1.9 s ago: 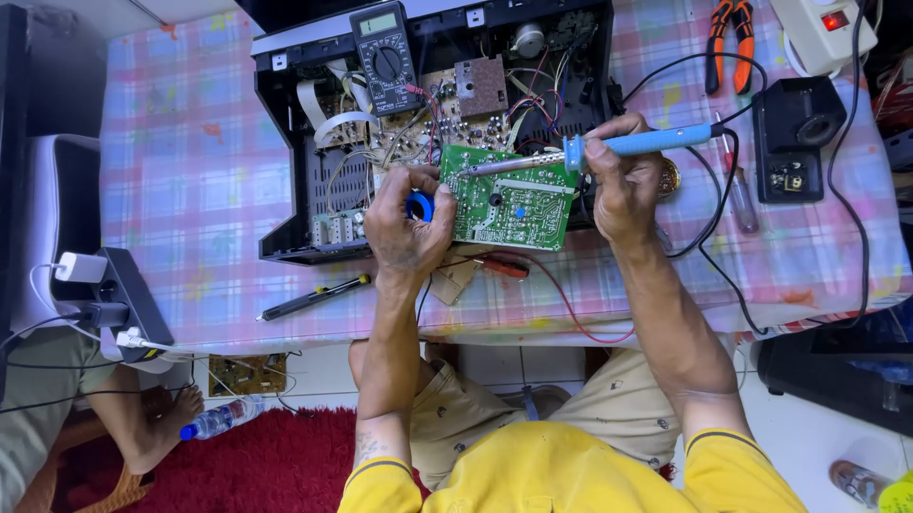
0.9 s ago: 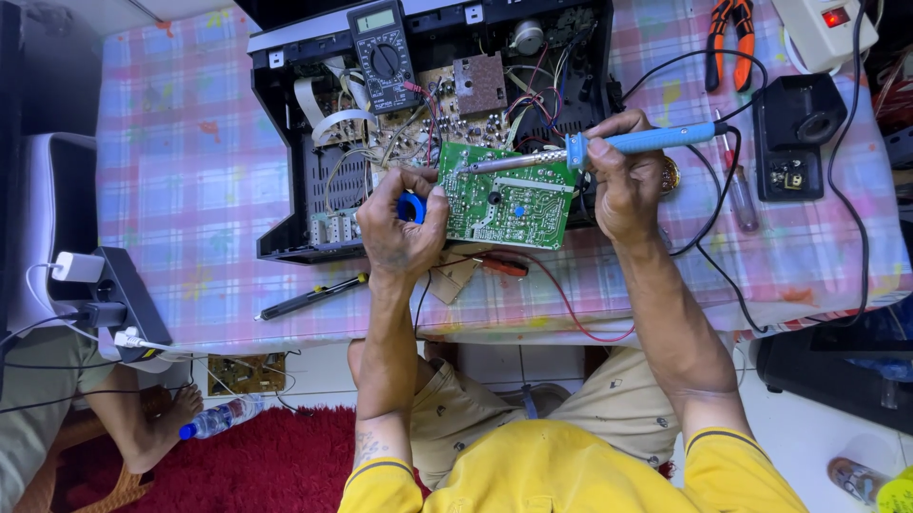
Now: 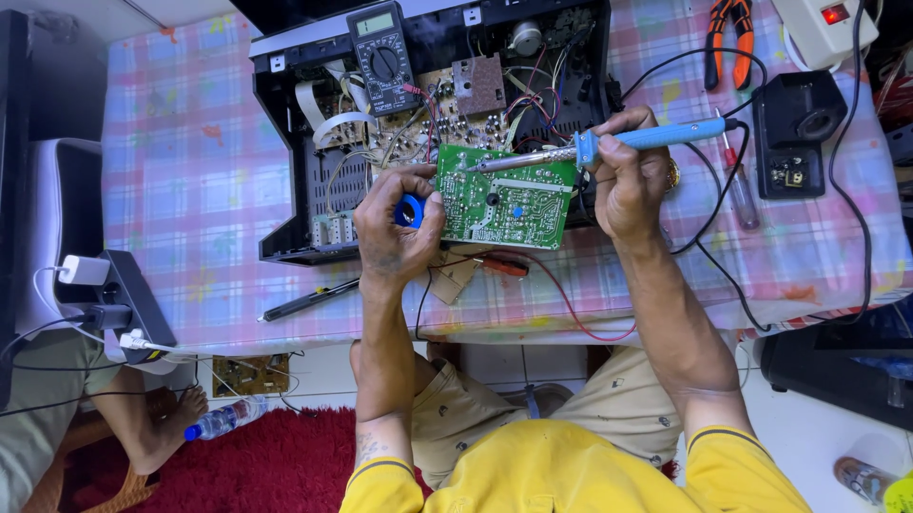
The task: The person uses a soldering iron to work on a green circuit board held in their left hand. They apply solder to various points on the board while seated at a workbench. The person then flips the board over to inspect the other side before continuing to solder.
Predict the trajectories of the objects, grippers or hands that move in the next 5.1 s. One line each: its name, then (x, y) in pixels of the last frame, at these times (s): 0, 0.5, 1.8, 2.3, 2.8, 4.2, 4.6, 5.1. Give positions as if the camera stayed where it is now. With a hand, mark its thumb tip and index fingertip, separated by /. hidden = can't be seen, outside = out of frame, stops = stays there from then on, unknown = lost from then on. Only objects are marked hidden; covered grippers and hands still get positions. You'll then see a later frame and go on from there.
blue soldering iron: (598, 147) (592, 150) (594, 146) (595, 143) (588, 141) (566, 168) stops
blue solder spool: (409, 211) (429, 209) (408, 207) (403, 230) (402, 225) (411, 225) stops
left hand: (435, 193)/(430, 200) (449, 185)/(446, 188) (435, 184)/(433, 188) (445, 225)/(428, 197) (438, 210)/(436, 199) (432, 219)/(408, 186) stops
right hand: (606, 136)/(609, 134) (598, 138)/(602, 136) (602, 135)/(604, 132) (604, 130)/(606, 128) (598, 127)/(600, 124) (573, 149)/(570, 157) stops

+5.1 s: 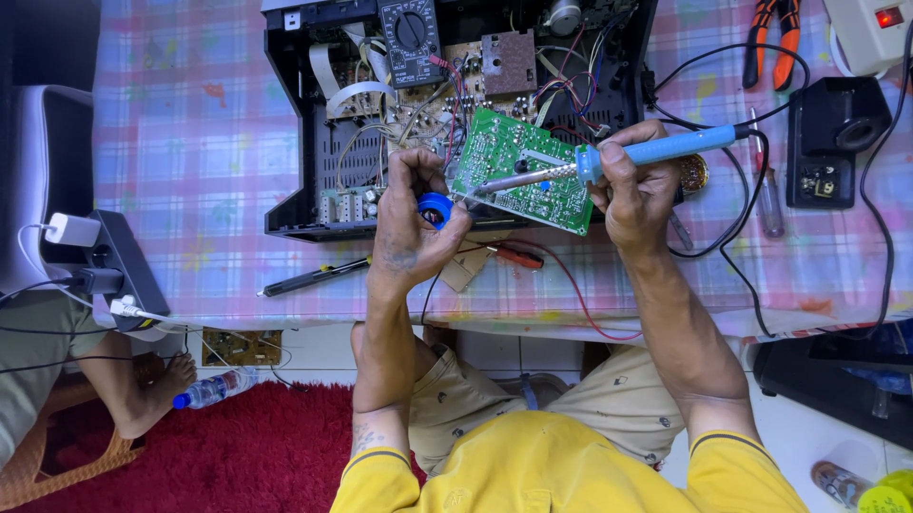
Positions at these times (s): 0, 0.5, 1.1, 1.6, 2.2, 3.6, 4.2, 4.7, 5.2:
blue soldering iron: (601, 161) (599, 161) (594, 173) (552, 209) (552, 208) (603, 164) (602, 165) (599, 184) (577, 231)
blue solder spool: (435, 209) (439, 207) (455, 231) (508, 263) (483, 254) (418, 233) stops
left hand: (457, 205)/(436, 167) (465, 202)/(442, 163) (484, 222)/(452, 192) (514, 269)/(490, 223) (484, 268)/(455, 230) (447, 218)/(455, 210) stops
right hand: (610, 142)/(604, 145) (607, 143)/(603, 147) (585, 195)/(584, 186) (540, 232)/(525, 218) (538, 232)/(531, 231) (606, 147)/(595, 151) (605, 150)/(594, 151) (602, 172)/(595, 164) (565, 228)/(575, 217)

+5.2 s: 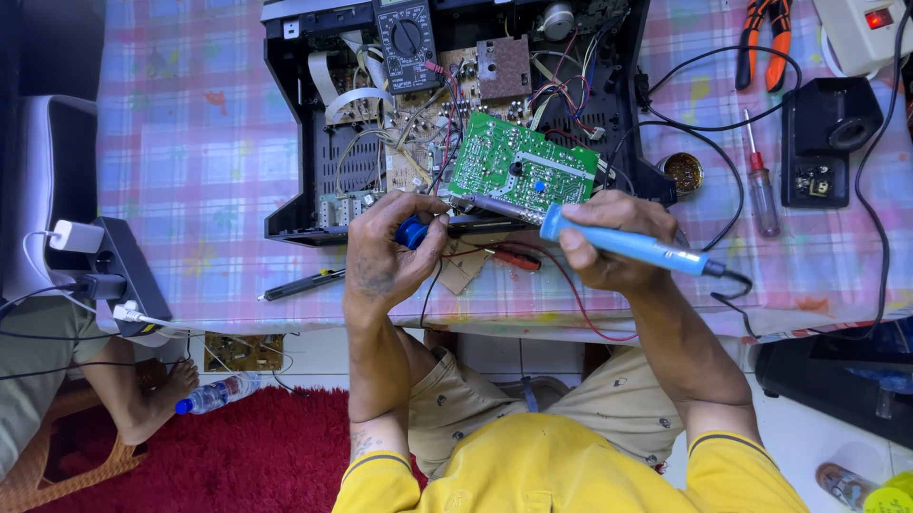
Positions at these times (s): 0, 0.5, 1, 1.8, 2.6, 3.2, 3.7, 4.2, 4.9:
blue soldering iron: (571, 228) (578, 220) (590, 186) (588, 196) (543, 270) (563, 266) (584, 200) (589, 192) (564, 249)
blue solder spool: (411, 232) (413, 232) (416, 231) (412, 227) (409, 227) (406, 227) (417, 228) (418, 224) (411, 214)
left hand: (440, 218)/(447, 210) (441, 216)/(449, 211) (444, 215)/(452, 207) (441, 209)/(448, 205) (435, 210)/(443, 205) (433, 206)/(443, 205) (444, 212)/(451, 206) (446, 207)/(453, 201) (437, 194)/(444, 189)
right hand: (559, 225)/(569, 215) (579, 217)/(581, 206) (592, 173)/(586, 165) (592, 186)/(590, 176) (532, 281)/(533, 276) (552, 278)/(553, 268) (584, 194)/(586, 184) (591, 183)/(589, 177) (559, 252)/(560, 243)

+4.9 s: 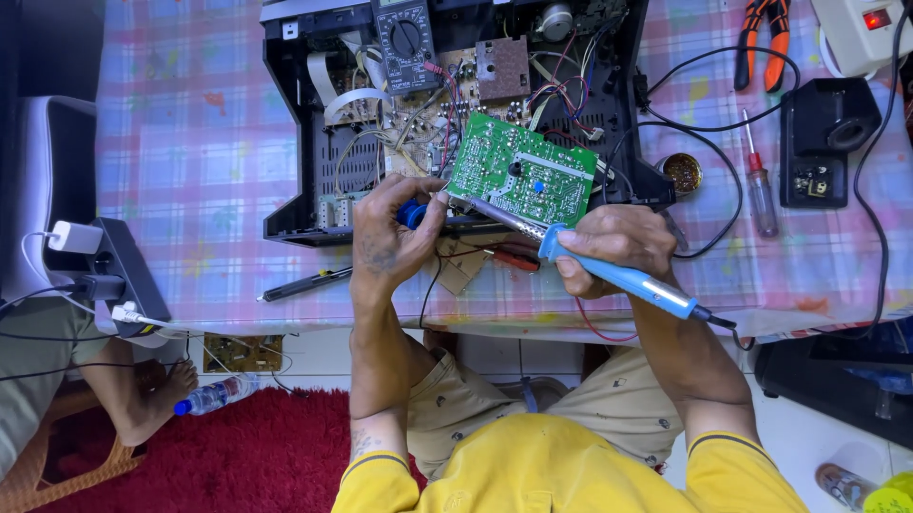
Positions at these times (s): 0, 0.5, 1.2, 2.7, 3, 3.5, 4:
blue soldering iron: (565, 249) (563, 253) (563, 255) (622, 182) (604, 166) stops
blue solder spool: (412, 214) (412, 214) (412, 214) (410, 225) (426, 223) (431, 223) (436, 224)
left hand: (438, 195)/(445, 189) (442, 196)/(448, 189) (440, 195)/(448, 188) (440, 209)/(445, 195) (455, 210)/(460, 203) (457, 211)/(464, 205) (463, 211)/(468, 206)
right hand: (560, 252)/(561, 243) (556, 261)/(555, 247) (556, 265)/(553, 252) (630, 163)/(623, 161) (606, 141)/(603, 150) stops

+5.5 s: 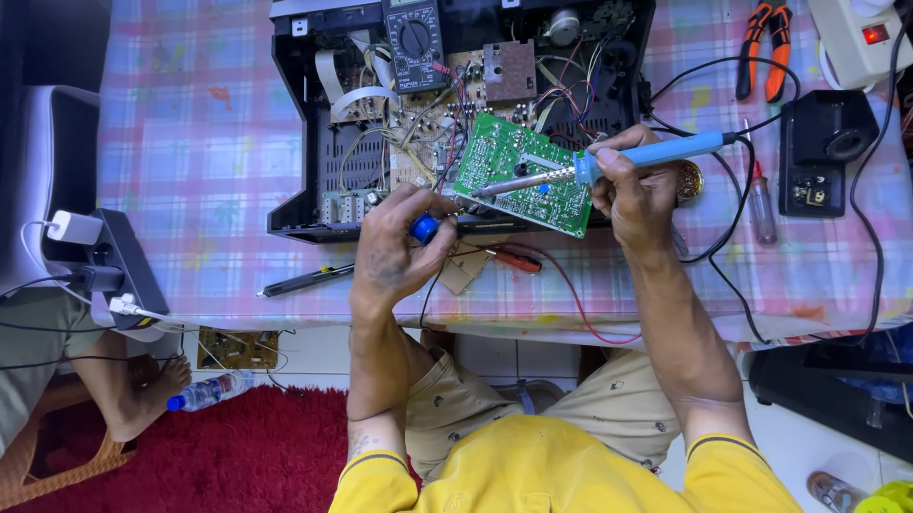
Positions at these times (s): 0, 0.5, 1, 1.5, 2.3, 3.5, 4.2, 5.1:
blue soldering iron: (599, 165) (606, 168) (595, 192) (546, 276) (614, 226) (640, 118) (673, 175) (620, 189)
blue solder spool: (424, 228) (425, 224) (417, 225) (411, 224) (406, 270) (402, 273) hidden hidden
left hand: (451, 219)/(456, 216) (451, 214)/(457, 204) (443, 215)/(446, 203) (439, 215)/(442, 201) (417, 267)/(409, 248) (497, 206)/(453, 136) (496, 224)/(486, 145) (492, 222)/(483, 140)
right hand: (602, 148)/(594, 148) (611, 148)/(602, 147) (596, 180)/(595, 173) (535, 281)/(537, 281) (606, 229)/(613, 217) (643, 118)/(645, 99) (688, 159)/(678, 150) (618, 188)/(624, 174)

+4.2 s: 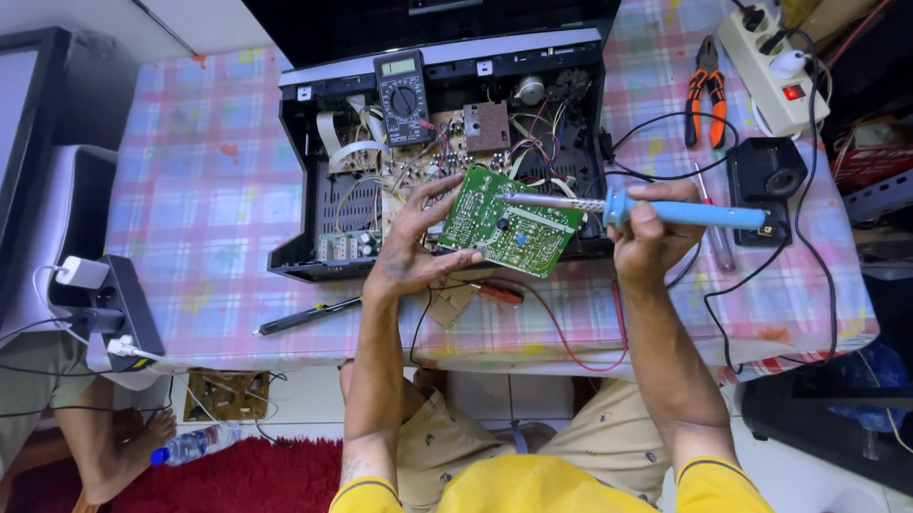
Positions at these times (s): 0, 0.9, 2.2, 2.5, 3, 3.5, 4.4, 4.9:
blue soldering iron: (631, 209) (586, 222) (578, 240) (596, 200) (600, 182) (596, 168) (596, 174) (596, 176)
right hand: (640, 195)/(634, 189) (584, 221)/(589, 209) (578, 248)/(573, 242) (603, 196)/(597, 190) (607, 169)/(598, 168) (606, 147)/(593, 154) (604, 155)/(593, 160) (604, 159)/(593, 161)

